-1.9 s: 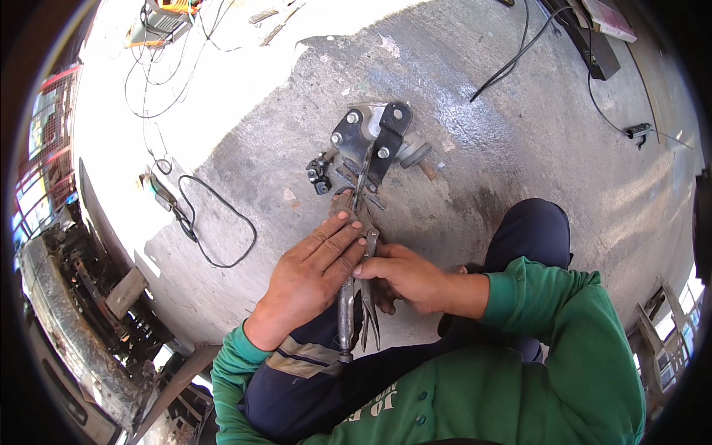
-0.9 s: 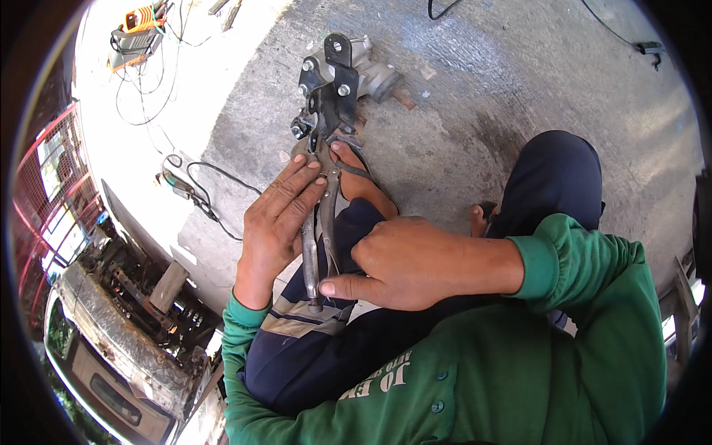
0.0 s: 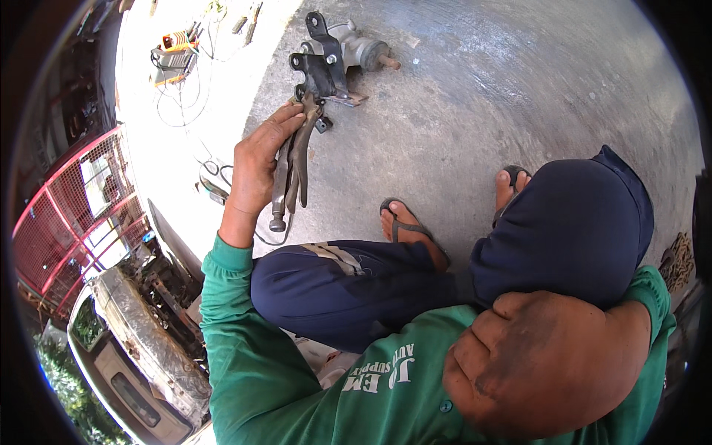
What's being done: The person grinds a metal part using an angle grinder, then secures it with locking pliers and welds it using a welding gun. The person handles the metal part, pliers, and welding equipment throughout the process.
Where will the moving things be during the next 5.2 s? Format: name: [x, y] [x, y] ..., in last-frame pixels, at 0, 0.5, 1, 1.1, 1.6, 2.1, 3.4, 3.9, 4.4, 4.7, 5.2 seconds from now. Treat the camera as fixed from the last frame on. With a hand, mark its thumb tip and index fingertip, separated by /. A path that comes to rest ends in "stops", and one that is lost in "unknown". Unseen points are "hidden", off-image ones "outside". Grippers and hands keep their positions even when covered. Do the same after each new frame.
steel locking pliers: [295, 150] [302, 147] [309, 141] [308, 142] [310, 146] [309, 148] [325, 153] [315, 137] [311, 136] [312, 132] [302, 134]
copper welding ground clamp: [248, 22] [248, 22] [248, 22] [248, 22] [248, 22] [248, 22] [248, 22] [248, 22] [258, 18] [264, 27] [303, 91]
left hand: [303, 145]/[303, 115] [306, 142]/[308, 113] [302, 142]/[311, 116] [300, 144]/[310, 117] [302, 146]/[310, 118] [301, 145]/[310, 118] [315, 151]/[320, 132] [322, 152]/[319, 118] [257, 26]/[241, 16] [264, 43]/[253, 26] [294, 112]/[286, 86]
right hand: [484, 374]/[490, 357] [467, 376]/[468, 363] [476, 366]/[473, 350] [478, 368]/[463, 346] [485, 386]/[470, 354] [503, 385]/[472, 355] [412, 107]/[406, 103] [346, 212]/[316, 210] [328, 212]/[320, 208] [321, 216]/[318, 206] [327, 212]/[314, 207]

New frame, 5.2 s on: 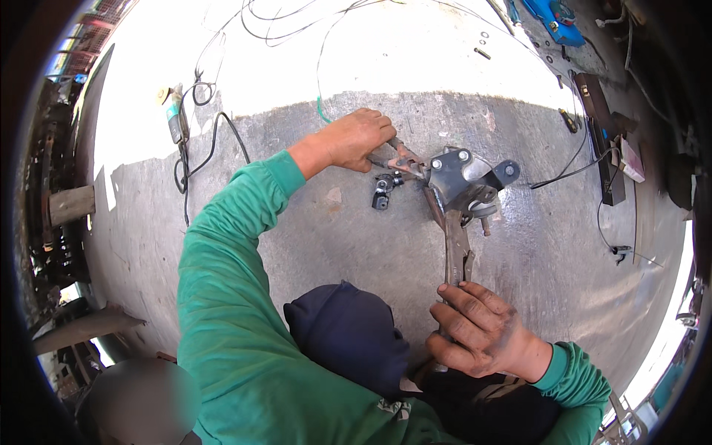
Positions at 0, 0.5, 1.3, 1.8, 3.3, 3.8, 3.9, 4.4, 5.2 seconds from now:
steel locking pliers: [457, 265] [456, 272] [443, 264] [443, 261] [435, 267] [453, 254] [456, 255] [457, 265] [456, 258]
copper welding ground clamp: [397, 158] [418, 171] stops
left hand: [365, 160]/[387, 135] [385, 171]/[420, 140] [412, 326]/[452, 317] [430, 343]/[444, 332] [429, 344]/[441, 338] [434, 339]/[451, 327] [435, 338]/[450, 325] [430, 337]/[447, 323] [415, 335]/[440, 324]
right hand: [436, 346]/[438, 341] [435, 344]/[433, 334] [536, 316]/[554, 275] [551, 239]/[574, 231] [553, 248]/[575, 238] [550, 240]/[574, 231] [549, 239]/[573, 230] [547, 235]/[573, 227] [607, 238]/[614, 244]

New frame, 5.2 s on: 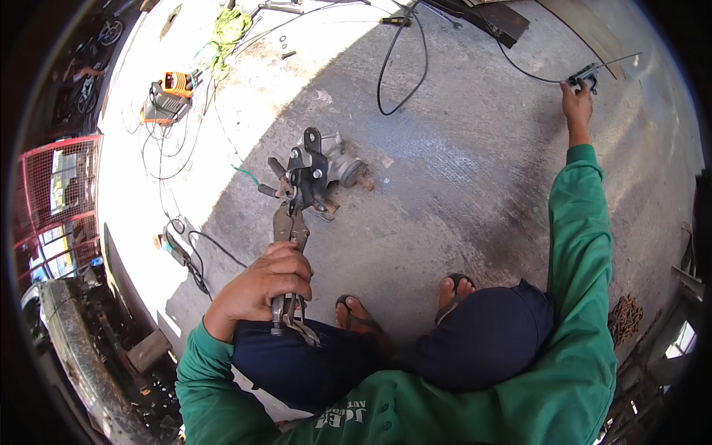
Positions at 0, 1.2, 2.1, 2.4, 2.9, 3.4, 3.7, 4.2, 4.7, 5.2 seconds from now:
welding electrode holder with rod: [583, 76] [655, 183] [412, 251] [408, 258] [418, 244] [409, 239] [410, 227] [403, 235] [402, 232] [414, 244]
left hand: [295, 313]/[306, 299] [298, 299]/[308, 291] stops
right hand: [561, 78]/[578, 78] [634, 185]/[633, 161] [446, 255]/[426, 218] [446, 260]/[426, 220] [451, 251]/[434, 209] [446, 244]/[430, 201] [444, 230]/[434, 188] [440, 237]/[426, 195] [442, 239]/[425, 200] [452, 249]/[435, 211]

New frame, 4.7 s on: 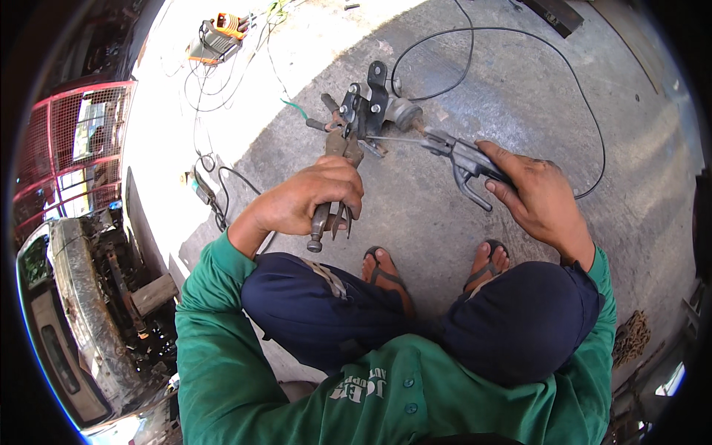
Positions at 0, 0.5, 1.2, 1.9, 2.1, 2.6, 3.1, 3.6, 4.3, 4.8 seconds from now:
steel locking pliers: [342, 162] [342, 162] [341, 164] [341, 162] [342, 162] [341, 162] [340, 161] [343, 160] [346, 177] [345, 178]
welding electrode holder with rod: [469, 159] [482, 168] [470, 171] [463, 176] [462, 176] [578, 156] [630, 177] [627, 157] [629, 173] [618, 162]
left hand: [342, 231]/[350, 218] [342, 230]/[351, 217] [341, 232]/[350, 219] [342, 232]/[349, 217] [341, 232]/[350, 217] [342, 231]/[350, 216] [342, 232]/[351, 217] [341, 236]/[358, 213] [283, 278]/[314, 194] [285, 133]/[280, 127]
right hand: [498, 184]/[487, 143] [509, 194]/[498, 151] [498, 198]/[485, 155] [494, 199]/[478, 154] [493, 200]/[477, 155] [577, 193]/[582, 154] [621, 178]/[620, 182] [618, 152]/[618, 158] [617, 176]/[623, 182] [642, 193]/[665, 184]

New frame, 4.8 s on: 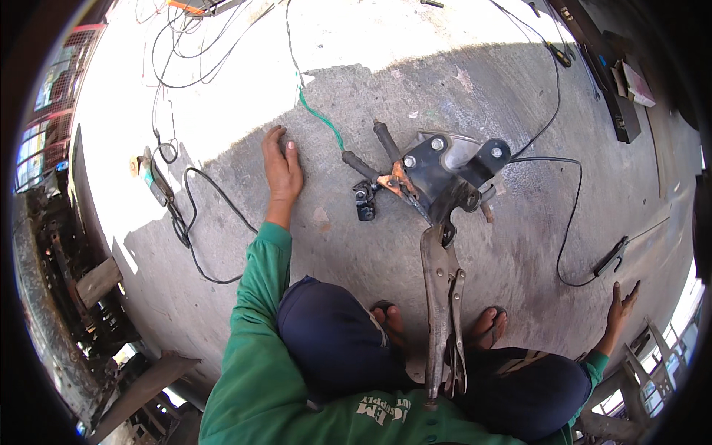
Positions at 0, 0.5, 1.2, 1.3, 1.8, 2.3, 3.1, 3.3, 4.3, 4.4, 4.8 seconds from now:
welding electrode holder with rod: [611, 257] [611, 257] [611, 257] [611, 257] [611, 257] [611, 257] [611, 257] [614, 252] [609, 371] [603, 374] [593, 357]
left hand: [287, 145]/[279, 133] [292, 148]/[279, 136] [296, 146]/[282, 133] [296, 146]/[282, 133] [300, 142]/[283, 131] [278, 141]/[276, 130] [426, 380]/[459, 350] [436, 379]/[467, 348] [449, 363]/[462, 336] [448, 362]/[462, 337] [446, 360]/[455, 340]

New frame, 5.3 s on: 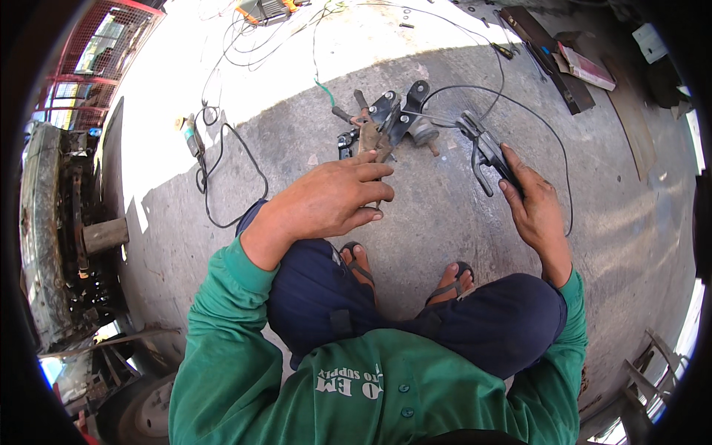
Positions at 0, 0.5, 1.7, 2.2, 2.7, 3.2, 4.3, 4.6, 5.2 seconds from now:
steel locking pliers: [373, 147] [371, 178] [365, 160] stops
welding electrode holder with rod: [487, 148] [495, 148] [489, 151] [487, 152] [484, 151] [482, 150] [615, 256] [629, 240] [573, 198]
left hand: [376, 218]/[384, 196] [374, 222]/[391, 160] [351, 218]/[346, 188] [350, 219]/[344, 189] [350, 219]/[344, 188] [350, 220]/[344, 188] [343, 227]/[327, 200] [339, 225]/[324, 200] [336, 225]/[320, 201]
right hand: [506, 183]/[507, 144] [505, 182]/[508, 144] [501, 185]/[503, 146] [500, 185]/[502, 147] [498, 185]/[500, 147] [498, 184]/[500, 145] [609, 256]/[606, 258] [620, 248]/[615, 249] [554, 222]/[564, 203]

